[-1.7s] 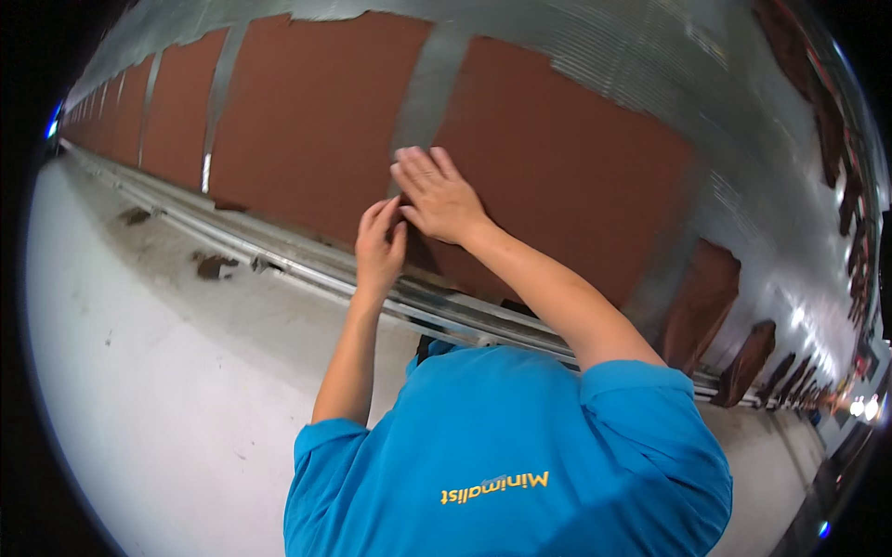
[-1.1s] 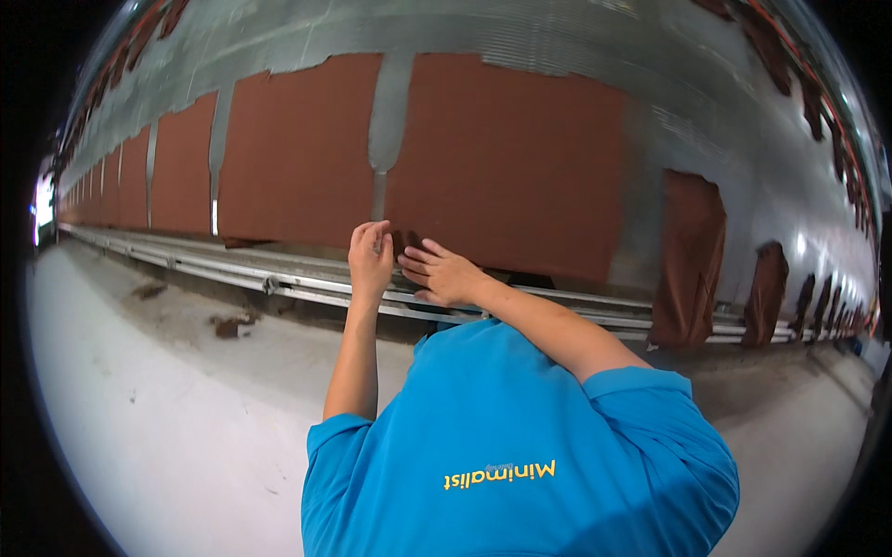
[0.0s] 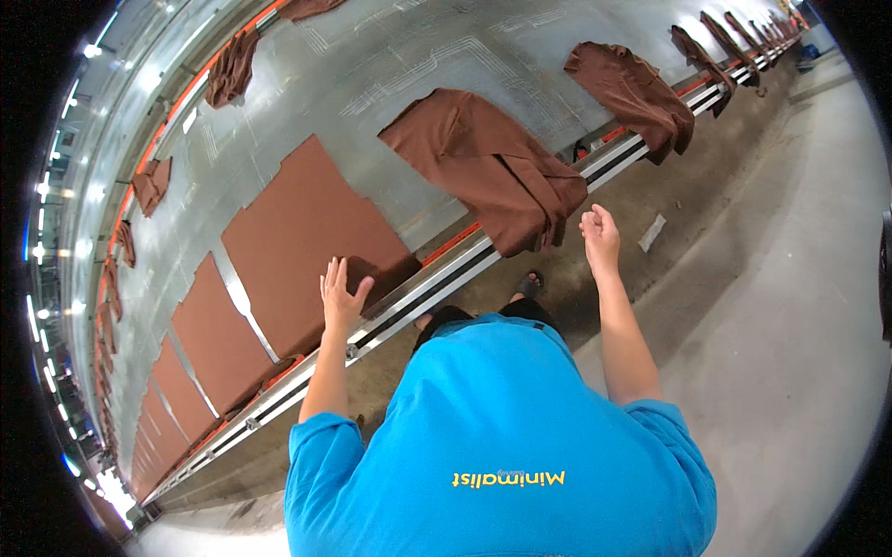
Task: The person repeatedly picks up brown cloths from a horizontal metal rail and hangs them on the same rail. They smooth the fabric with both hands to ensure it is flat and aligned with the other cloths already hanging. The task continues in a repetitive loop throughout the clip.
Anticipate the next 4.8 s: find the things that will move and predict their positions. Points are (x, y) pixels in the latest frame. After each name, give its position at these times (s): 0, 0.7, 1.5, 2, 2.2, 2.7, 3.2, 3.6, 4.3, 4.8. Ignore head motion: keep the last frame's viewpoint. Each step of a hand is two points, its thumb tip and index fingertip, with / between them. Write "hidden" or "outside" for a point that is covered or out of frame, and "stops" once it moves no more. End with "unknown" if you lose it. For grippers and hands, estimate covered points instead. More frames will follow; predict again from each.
brown cloth panel: (488, 167) (632, 219) (659, 283) (665, 245) (623, 193) (430, 54) (454, 139) (458, 128) (463, 138) (461, 140)
left hand: (369, 281)/(344, 258) (603, 182)/(594, 182) (672, 211)/(663, 214) (584, 178)/(591, 189) (462, 142)/(487, 153) (267, 128)/(291, 121) (394, 235)/(408, 239) (389, 241)/(404, 245) (398, 253)/(412, 257) (406, 254)/(420, 258)
right hand: (584, 213)/(593, 205) (726, 228)/(711, 219) (718, 349)/(706, 337) (776, 277)/(756, 264) (770, 172)/(746, 163) outside (556, 110)/(553, 118) (562, 112)/(561, 123) (572, 124)/(571, 135) (572, 130)/(572, 140)

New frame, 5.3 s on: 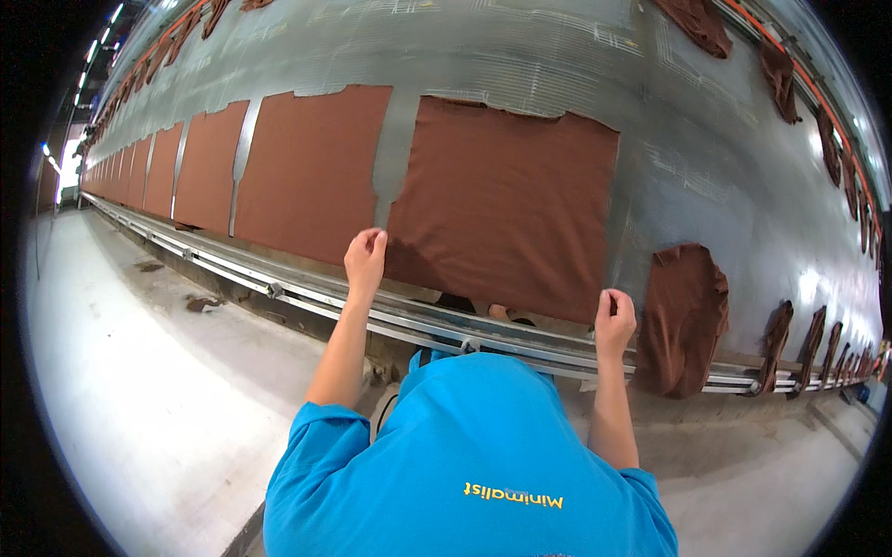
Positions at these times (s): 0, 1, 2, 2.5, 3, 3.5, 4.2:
brown cloth panel: (502, 209) (485, 194) (486, 191) (482, 191) (495, 190) (507, 203) (506, 201)
left hand: (381, 233)/(378, 232) (426, 120)/(429, 112) (425, 113)/(427, 100) (426, 112)/(428, 100) (415, 122)/(403, 104) (516, 193)/(525, 157) (576, 196)/(582, 151)
right hand: (605, 293)/(608, 292) (477, 107)/(476, 98) (454, 173)/(446, 142) (442, 144)/(439, 107) (426, 158)/(432, 121) (609, 289)/(626, 271) (614, 303)/(636, 286)

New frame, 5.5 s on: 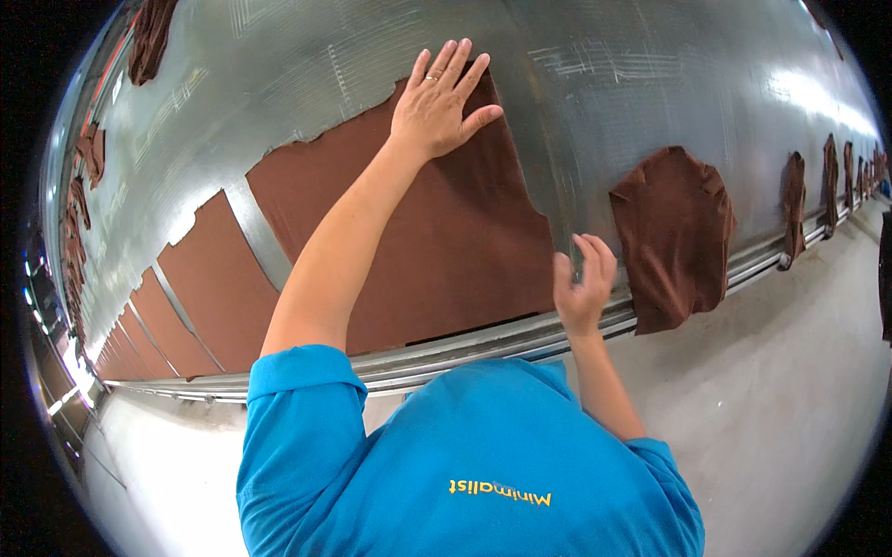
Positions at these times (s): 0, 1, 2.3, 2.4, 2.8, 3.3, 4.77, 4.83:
brown cloth panel: (411, 223) (421, 225) (384, 243) (378, 238) (369, 232) (373, 238) (411, 249) (411, 249)
left hand: (499, 114)/(485, 55) (441, 239)/(428, 192) (372, 328)/(365, 318) (353, 345)/(346, 336) (357, 338)/(351, 340) (351, 328)/(338, 308) (370, 298)/(331, 285) (370, 296)/(331, 284)
right hand: (563, 257)/(577, 237) (546, 280)/(552, 271) (398, 250)/(381, 206) (362, 233)/(340, 189) (299, 169)/(286, 123) (415, 135)/(424, 83) (491, 278)/(496, 242) (504, 274)/(516, 239)

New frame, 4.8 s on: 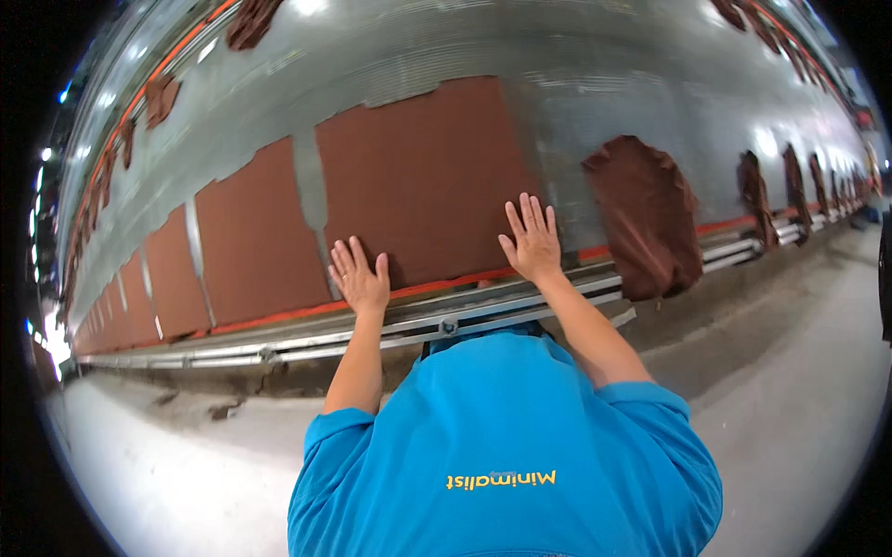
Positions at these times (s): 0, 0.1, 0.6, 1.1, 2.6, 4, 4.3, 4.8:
brown cloth panel: (645, 216) (645, 216) (645, 216) (625, 210) (663, 369) (759, 214) (705, 205) (662, 196)
left hand: (385, 252)/(354, 234) (386, 252)/(354, 232) (414, 278)/(387, 230) (582, 247)/(562, 251) (694, 328)/(686, 319) (730, 267)/(741, 258) (684, 286)/(678, 283) (605, 153)/(599, 150)
right hand: (496, 240)/(503, 205) (507, 238)/(519, 205) (604, 245)/(610, 233) (673, 262)/(660, 264) (682, 363)/(677, 361) (833, 216)/(818, 202) (761, 242)/(753, 240) (729, 231)/(724, 244)

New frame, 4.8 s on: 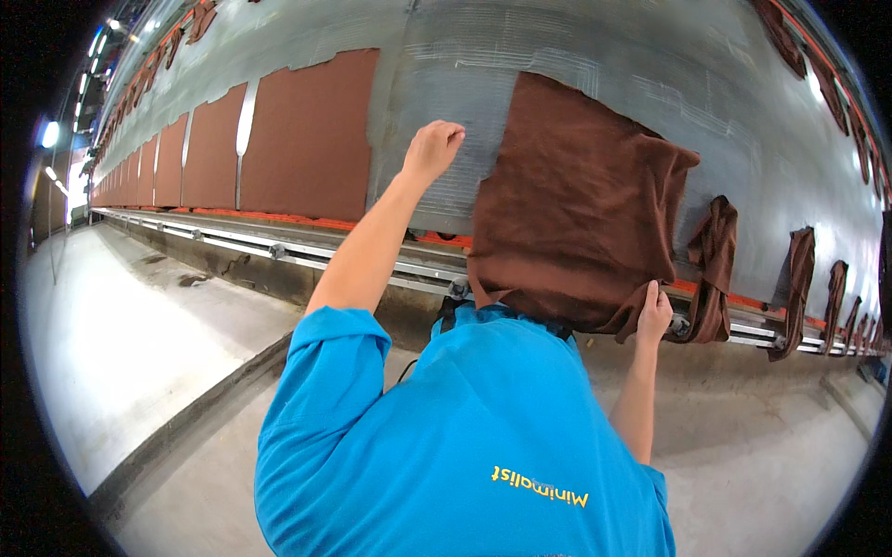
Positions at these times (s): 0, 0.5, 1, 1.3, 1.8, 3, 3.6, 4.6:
left hand: (461, 133)/(461, 130) (464, 124)/(461, 125) (435, 176)/(426, 179) (427, 238)/(429, 236) (440, 180)/(438, 176) (457, 139)/(451, 139) (447, 134)/(438, 140) (452, 143)/(445, 140)

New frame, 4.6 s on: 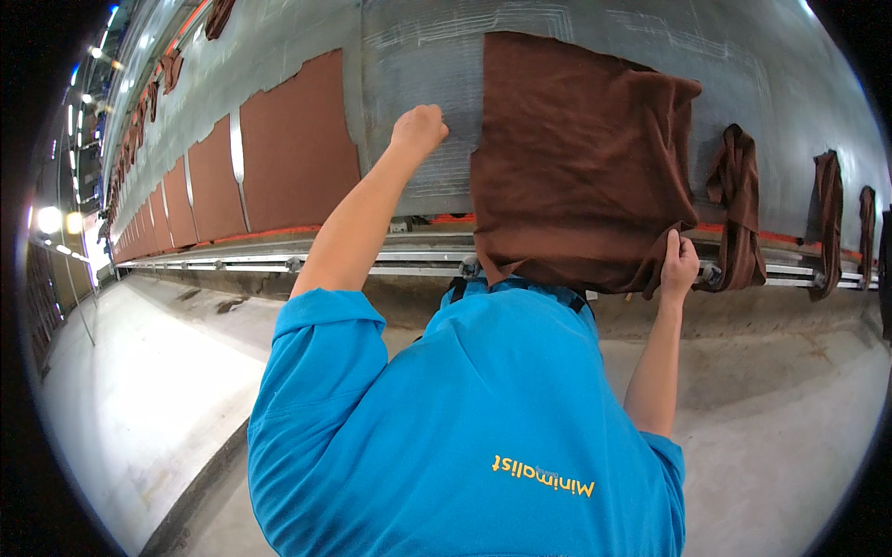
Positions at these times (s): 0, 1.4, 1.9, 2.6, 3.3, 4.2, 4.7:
left hand: (439, 123)/(431, 121) (434, 221)/(431, 217) (455, 220)/(443, 193) (463, 224)/(451, 199) (470, 213)/(463, 183) (476, 240)/(470, 217) (489, 166)/(474, 164)
right hand: (675, 231)/(670, 239) (672, 227)/(668, 233) (673, 228)/(668, 234) (672, 227)/(668, 237) (673, 228)/(669, 238) (673, 228)/(669, 239) (671, 192)/(682, 195)

